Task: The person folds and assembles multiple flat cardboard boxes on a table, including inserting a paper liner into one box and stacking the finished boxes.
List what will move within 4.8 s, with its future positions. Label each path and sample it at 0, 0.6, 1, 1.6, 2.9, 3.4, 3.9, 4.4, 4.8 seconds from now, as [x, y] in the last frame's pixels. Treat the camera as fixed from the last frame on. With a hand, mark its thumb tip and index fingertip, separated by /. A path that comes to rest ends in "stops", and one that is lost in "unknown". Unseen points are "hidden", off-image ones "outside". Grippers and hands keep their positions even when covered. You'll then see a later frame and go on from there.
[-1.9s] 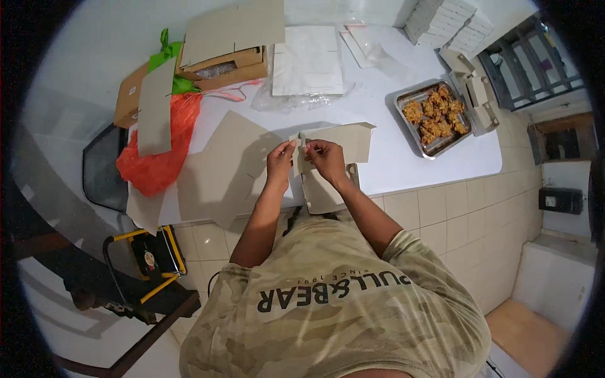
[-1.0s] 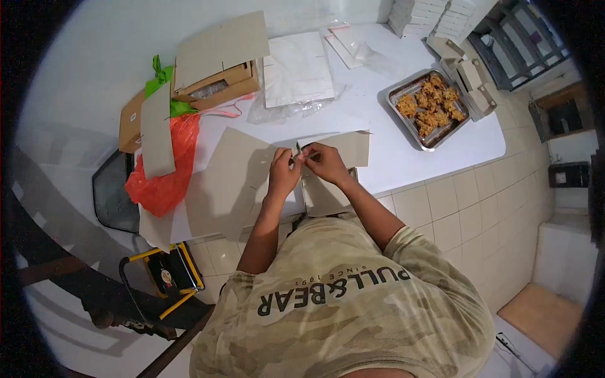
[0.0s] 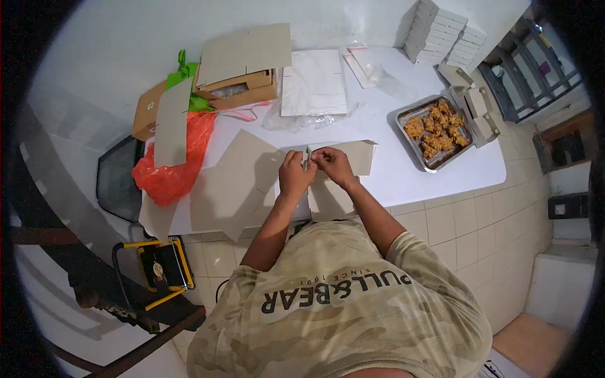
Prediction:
folded cardboard food box: [334, 180] [333, 182] [332, 184] [325, 193] [347, 183] [347, 187] [356, 188] [345, 186] [345, 199]
left hand: [310, 162]/[303, 160] [305, 154]/[299, 149] [304, 158]/[299, 153] [297, 161]/[294, 165] [349, 146]/[342, 145] [354, 151]/[349, 155] [359, 151]/[355, 156] [358, 158]/[356, 156] [366, 171]/[363, 168]
right hand: [315, 157]/[314, 156] [308, 152]/[309, 151] [309, 155]/[310, 155] [303, 165]/[303, 165] [361, 163]/[359, 149] [365, 151]/[369, 137] [367, 152]/[367, 143] [366, 159]/[366, 159] [371, 172]/[371, 171]

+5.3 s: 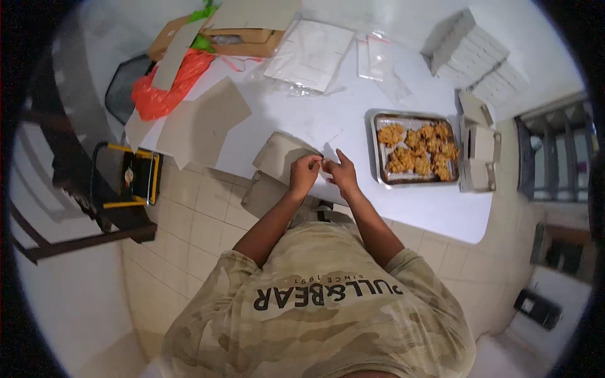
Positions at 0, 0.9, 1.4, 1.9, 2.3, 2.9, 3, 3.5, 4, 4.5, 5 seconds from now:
folded cardboard food box: [278, 176] [259, 160] [247, 148] [265, 120] [289, 133] [285, 134] [285, 135] [283, 134] [295, 133] [484, 163] [480, 158]
thin translucent liner sheet: hidden [324, 128] [331, 116] [336, 137] [287, 140] [288, 157] [288, 157] [285, 156] [287, 161] [477, 185] [479, 176]
left hand: [319, 163]/[319, 159] [299, 140]/[300, 136] [274, 119]/[269, 115] [258, 123]/[248, 116] [277, 157]/[273, 144] [271, 153]/[268, 146] [271, 155]/[268, 147] [267, 156]/[264, 148] [261, 159]/[260, 153] [315, 176]/[311, 171] [256, 239]/[255, 238]
right hand: [327, 161]/[336, 152] [340, 146]/[339, 142] [326, 136]/[338, 128] [339, 137]/[338, 131] [295, 139]/[294, 138] [305, 152]/[308, 145] [306, 157]/[311, 144] [269, 180]/[277, 161] [317, 155]/[334, 146] [487, 197]/[488, 198] [492, 179]/[494, 181]

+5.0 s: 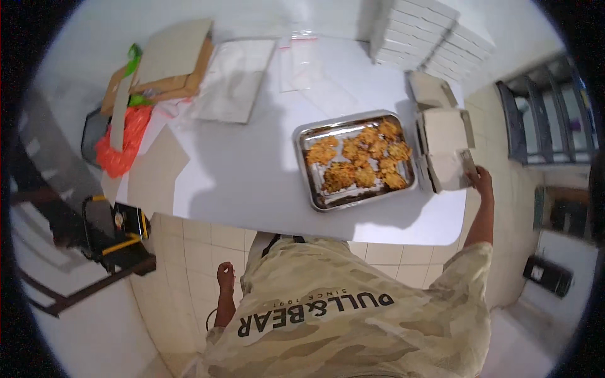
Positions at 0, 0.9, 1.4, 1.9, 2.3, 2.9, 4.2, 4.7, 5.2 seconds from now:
flat cardboard box blank: [157, 172] [157, 172] [160, 168] [160, 163] [163, 156] [170, 154] [234, 206] [244, 199] [246, 192]
left hand: [228, 265]/[228, 264] [165, 208]/[167, 211] [169, 214]/[174, 216] [161, 200]/[170, 196] [162, 191]/[168, 180] [176, 189]/[176, 183] [205, 214]/[204, 199] [197, 203]/[196, 200] [199, 196]/[200, 194]
right hand: [466, 171]/[470, 171] [216, 159]/[222, 147] [181, 211]/[170, 202] [160, 198]/[160, 181] [161, 182]/[167, 168] [171, 183]/[160, 170] [218, 239]/[213, 227] [214, 226]/[215, 213] [287, 185]/[303, 163]

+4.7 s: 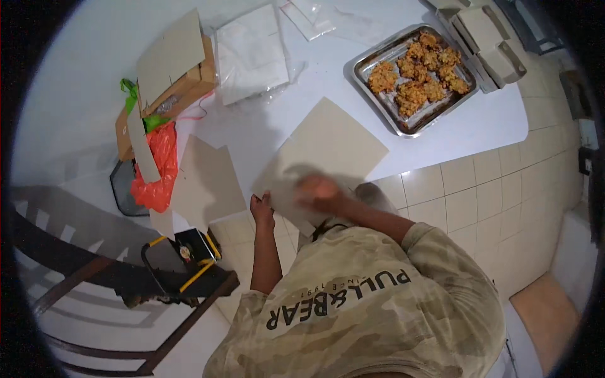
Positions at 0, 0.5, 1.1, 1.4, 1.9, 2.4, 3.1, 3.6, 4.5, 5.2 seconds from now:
flat cardboard box blank: [320, 163] [319, 154] [323, 141] [302, 140] [268, 99] [242, 162] [250, 144] [297, 151] [284, 123] [287, 128]
flat cardboard box blank: [206, 181] [206, 181] [206, 181] [206, 181] [226, 165] [205, 185] [214, 186] stops
left hand: [267, 192]/[263, 190] [266, 184]/[265, 183] [264, 157]/[267, 152] [207, 185]/[199, 191] [204, 196]/[198, 200] [219, 212]/[222, 206] [214, 192]/[212, 190] [245, 171]/[235, 160] [249, 170]/[243, 159] [239, 171]/[234, 161]
right hand: [300, 202]/[296, 189] [356, 131]/[361, 103] [349, 121]/[353, 117] [334, 122]/[339, 107] [305, 60]/[322, 40] [241, 140]/[249, 131] [281, 125]/[284, 106] [340, 148]/[345, 118] [331, 124]/[334, 118] [325, 128]/[326, 105]

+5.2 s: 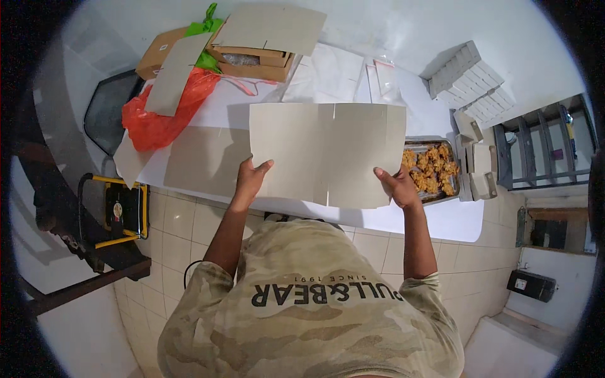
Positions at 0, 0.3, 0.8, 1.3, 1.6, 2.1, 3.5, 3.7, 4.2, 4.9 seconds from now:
flat cardboard box blank: [328, 154] [321, 172] [324, 185] [322, 181] [319, 182] [322, 185] [316, 177] [316, 177] [312, 183] [317, 180]
left hand: [271, 161]/[268, 151] [282, 178]/[272, 170] [293, 205]/[304, 178] [289, 213]/[300, 180] [292, 213]/[300, 179] [295, 215]/[304, 179] [277, 175]/[257, 174] [280, 175]/[270, 177] [262, 190]/[267, 187] [257, 180]/[275, 170]
right hand: [377, 171]/[378, 156] [358, 181]/[358, 181] [364, 193]/[362, 192] [361, 193]/[355, 192] [360, 188]/[357, 189] [364, 187]/[361, 189] [350, 190]/[344, 174] [339, 191]/[335, 175] [331, 198]/[330, 179] [327, 200]/[325, 180]

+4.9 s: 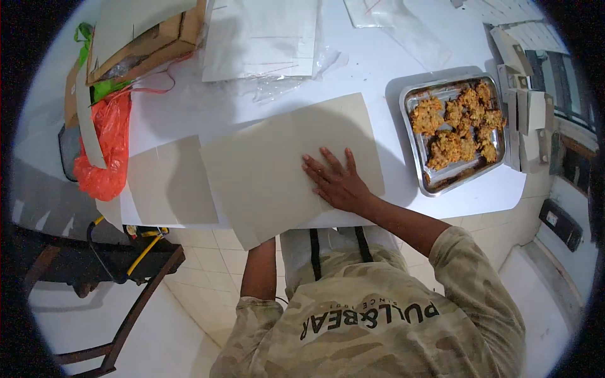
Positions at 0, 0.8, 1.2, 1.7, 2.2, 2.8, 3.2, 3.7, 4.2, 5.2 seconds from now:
flat cardboard box blank: [295, 170] [297, 168] [315, 167] [348, 154] [352, 157] [319, 161] [318, 159] [316, 156] [315, 153] [312, 165]
left hand: [216, 203]/[236, 176] [224, 192]/[250, 166] [298, 178]/[289, 156] [328, 161]/[315, 135] [325, 174]/[319, 138] [313, 170]/[308, 144] [246, 199]/[226, 182] [327, 195]/[307, 172] [335, 180]/[319, 158] [306, 186]/[308, 164]
right hand: [317, 189]/[307, 166] [328, 181]/[313, 166] [328, 180]/[313, 164] [358, 178]/[358, 159] [349, 169]/[348, 144] [302, 176]/[307, 138] unknown

